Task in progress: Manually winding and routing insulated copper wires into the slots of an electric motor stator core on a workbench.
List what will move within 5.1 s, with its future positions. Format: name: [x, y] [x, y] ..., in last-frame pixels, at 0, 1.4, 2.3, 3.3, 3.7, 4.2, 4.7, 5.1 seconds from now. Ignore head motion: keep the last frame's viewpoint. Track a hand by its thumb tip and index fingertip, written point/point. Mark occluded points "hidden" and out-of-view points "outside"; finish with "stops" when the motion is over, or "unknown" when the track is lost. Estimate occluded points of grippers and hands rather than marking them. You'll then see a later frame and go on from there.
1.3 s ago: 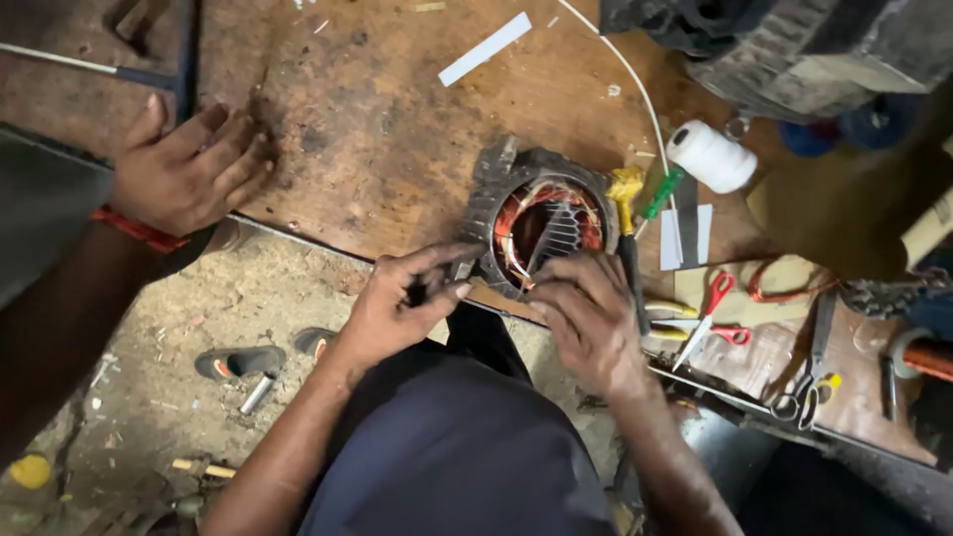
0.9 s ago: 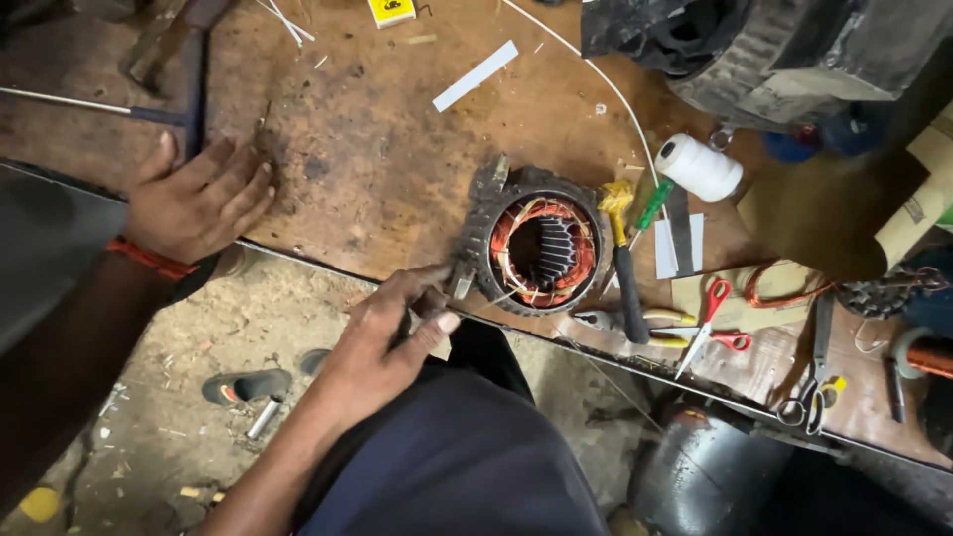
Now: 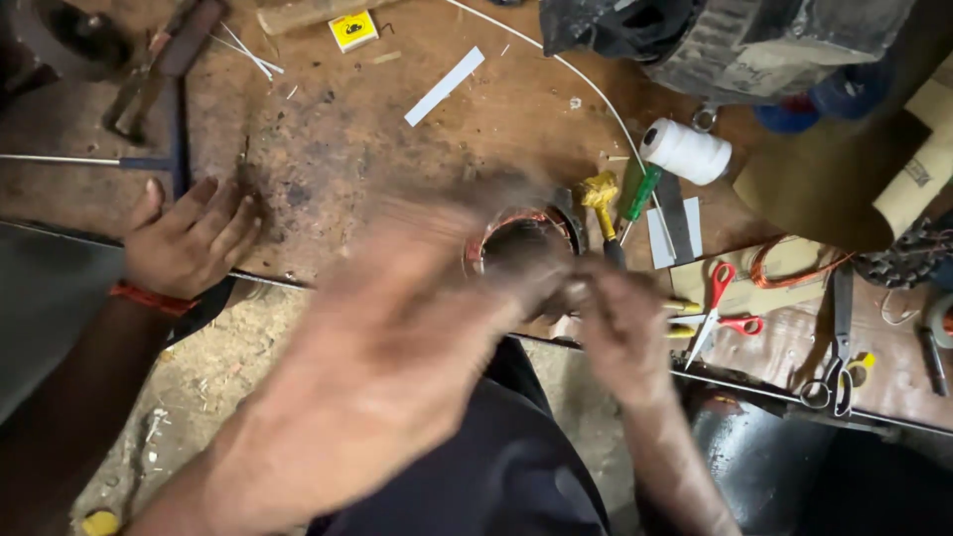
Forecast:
yellow-headed mallet with black grip: [608, 231] [608, 231] [608, 231] [608, 231] [608, 231] [640, 291] [752, 214] [631, 258]
length of pale lacing thread: hidden [518, 248] [456, 368] [617, 418] hidden hidden hidden hidden
left hand: [490, 293]/[528, 262] [459, 318]/[493, 294] [466, 318]/[496, 289] [495, 443]/[519, 426] [505, 353]/[497, 310] [521, 304]/[495, 288] [520, 296]/[501, 285] [515, 298]/[495, 288]
right hand: [574, 287]/[554, 277] [520, 326]/[522, 322] [500, 389]/[483, 375] [712, 477]/[702, 443] [641, 290]/[667, 269] [652, 312]/[629, 275] [607, 310]/[586, 263] [637, 290]/[637, 226]

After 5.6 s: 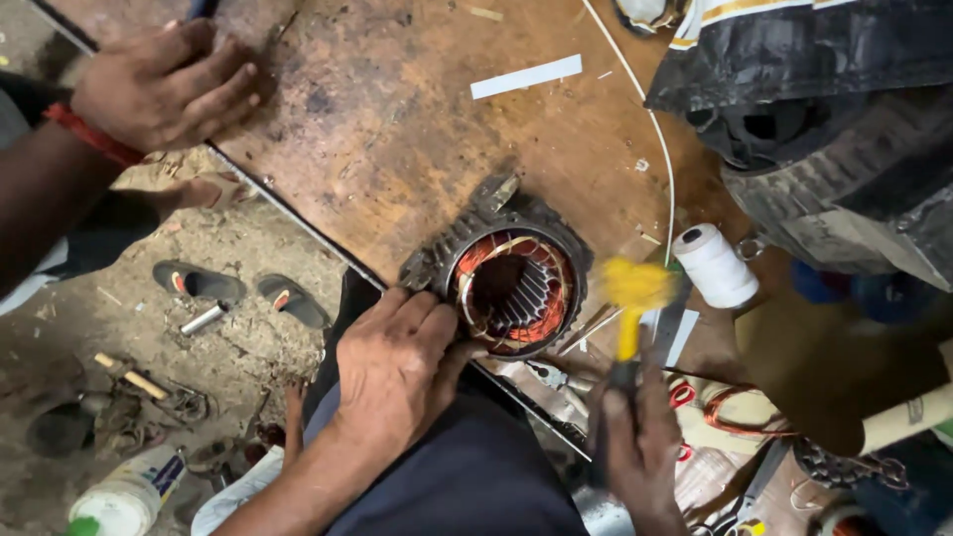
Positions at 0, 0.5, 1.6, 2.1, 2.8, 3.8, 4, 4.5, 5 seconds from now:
yellow-headed mallet with black grip: [625, 362] [598, 323] stops
length of pale lacing thread: hidden hidden hidden [451, 369] [456, 369] [479, 365] [487, 371] [492, 370] [499, 372]
left hand: [474, 353]/[448, 340] [455, 380]/[454, 355] [432, 384]/[434, 366] [428, 387]/[436, 372] [452, 371]/[447, 363] [478, 355]/[469, 353] [495, 364]/[465, 360] [493, 361]/[480, 349] [479, 374]/[494, 354]
right hand: [609, 393]/[638, 341] [517, 329]/[497, 300] [496, 329]/[504, 313] [464, 388]/[478, 381] [449, 395]/[472, 392] [483, 383]/[495, 382] [483, 386]/[498, 387] [479, 385]/[499, 384] [479, 370]/[533, 385]

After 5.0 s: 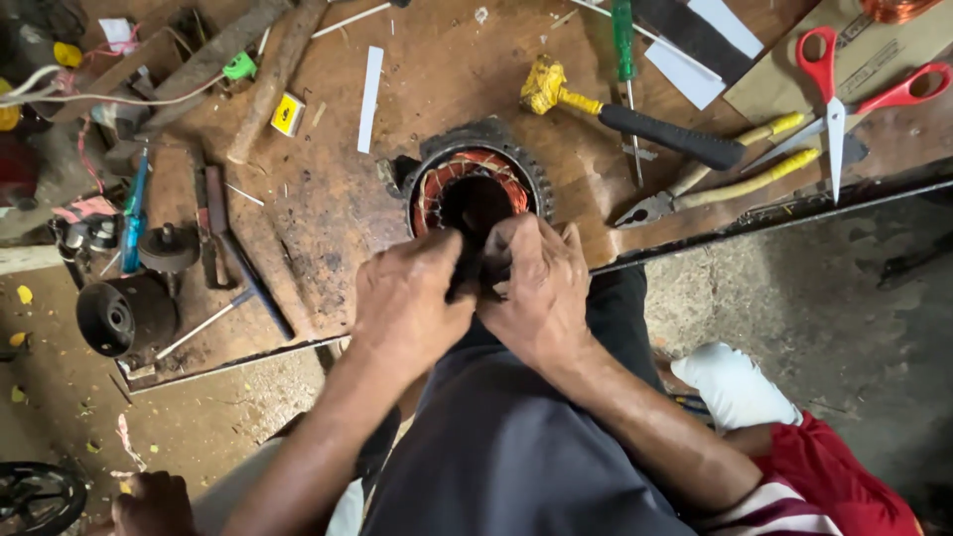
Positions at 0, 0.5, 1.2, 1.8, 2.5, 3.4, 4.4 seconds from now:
length of pale lacing thread: [477, 262] [481, 256] [491, 267] [484, 255] [479, 280] [454, 303] [434, 314]
left hand: [471, 280]/[451, 260] [459, 258]/[458, 249] [479, 271]/[472, 259] [467, 264]/[467, 260] [466, 279]/[467, 262] [457, 242]/[450, 228] [430, 323]/[432, 314]
right hand: [484, 275]/[502, 239] [504, 271]/[505, 242] [489, 279]/[508, 256] [500, 270]/[506, 236] [493, 284]/[505, 274] [483, 273]/[483, 263] [454, 313]/[432, 313]

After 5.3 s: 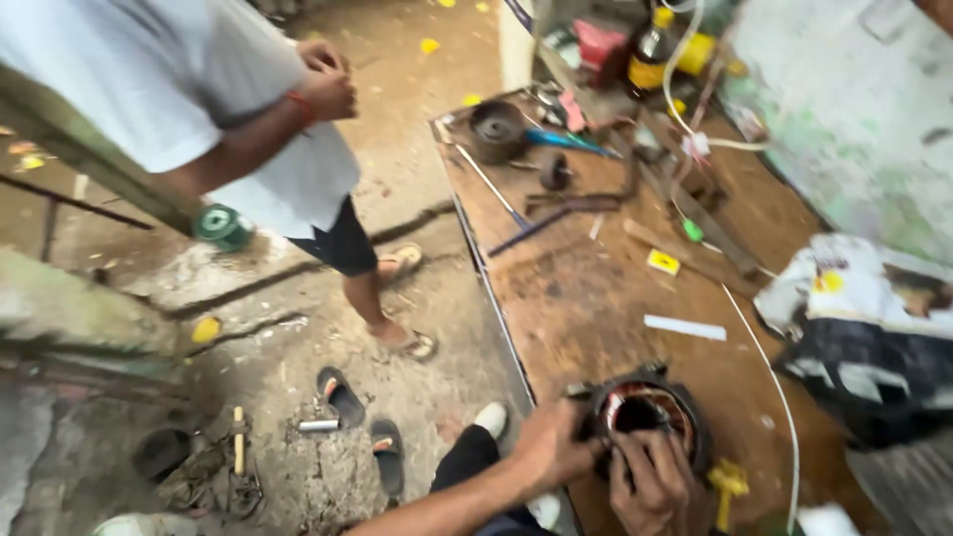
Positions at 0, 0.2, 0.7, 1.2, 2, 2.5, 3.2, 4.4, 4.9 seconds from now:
large dark metal shears: outside outside outside outside outside outside outside outside [617, 507]
length of pale lacing thread: hidden hidden hidden [598, 432] hidden hidden hidden [576, 469] [577, 463]
left hand: [603, 438]/[597, 417] [592, 440]/[583, 424] [594, 453]/[595, 440] [590, 438]/[590, 440] [593, 460]/[599, 430] [599, 475]/[596, 437] [603, 478]/[609, 448] [574, 472]/[569, 471] [573, 470]/[565, 478]
right hand: [618, 444]/[617, 430] [611, 436]/[611, 415] [616, 458]/[616, 442] [604, 446]/[613, 422] [635, 456]/[644, 445] outside outside outside outside

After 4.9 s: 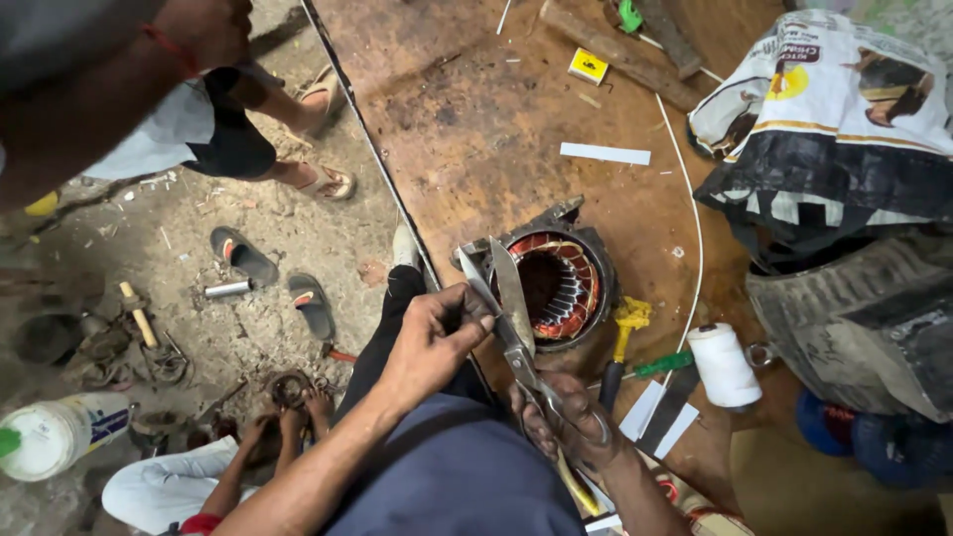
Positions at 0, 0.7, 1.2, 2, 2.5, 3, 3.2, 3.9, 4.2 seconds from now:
yellow-headed mallet with black grip: [616, 368] [616, 368] [616, 368] [616, 368] [636, 368] [673, 419] [646, 432] [657, 392] [608, 372]
large dark metal shears: [521, 360] [682, 408] [676, 420] [696, 373] stops
length of pale lacing thread: [494, 316] hidden hidden [522, 80] hidden hidden hidden [513, 144] [513, 144]
left hand: [489, 323]/[481, 331] [491, 186]/[492, 158] unknown
right hand: [582, 402]/[516, 404] [647, 451]/[666, 447] [654, 476]/[694, 454] [606, 395]/[631, 381] [616, 376]/[635, 367] [622, 431]/[632, 406] [619, 449]/[642, 413] [643, 419]/[630, 388] [601, 397]/[615, 352]

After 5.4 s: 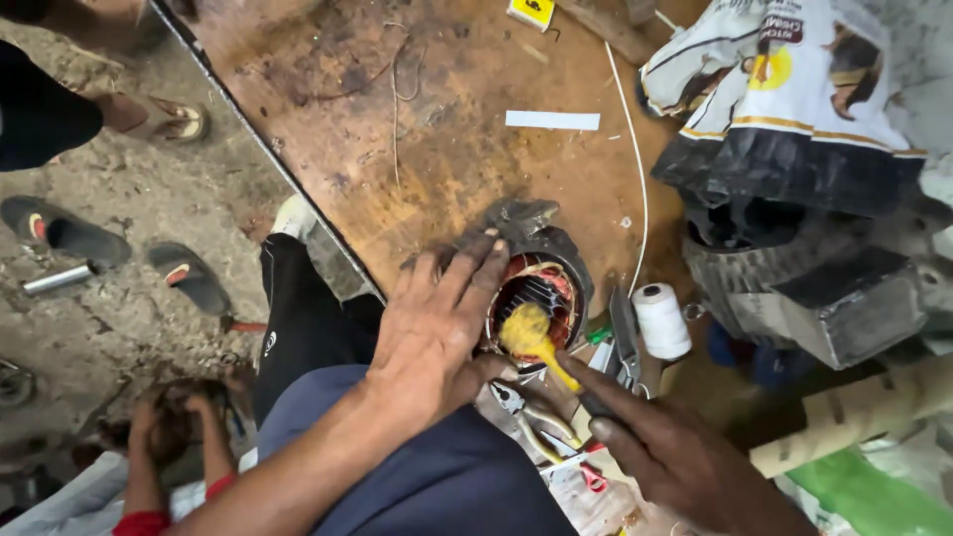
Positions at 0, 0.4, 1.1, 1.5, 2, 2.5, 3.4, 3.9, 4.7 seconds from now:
yellow-headed mallet with black grip: [581, 395] [590, 359] [620, 335] [633, 337] [617, 346] [612, 382] [589, 417] [579, 403] [609, 392]
left hand: [499, 375]/[501, 247] [494, 383]/[508, 265] [512, 313]/[514, 271] [492, 305]/[509, 264] [507, 281]/[532, 257] [524, 286]/[556, 257] [533, 278]/[557, 255] [536, 260]/[548, 235] [399, 331]/[378, 268]
right hand: [594, 435]/[573, 362] [627, 406]/[583, 362] [617, 366]/[631, 295] [619, 376]/[629, 296] [610, 380]/[623, 310] [601, 400]/[627, 346] [586, 447]/[595, 383] [587, 430]/[589, 366] [570, 411]/[579, 393]

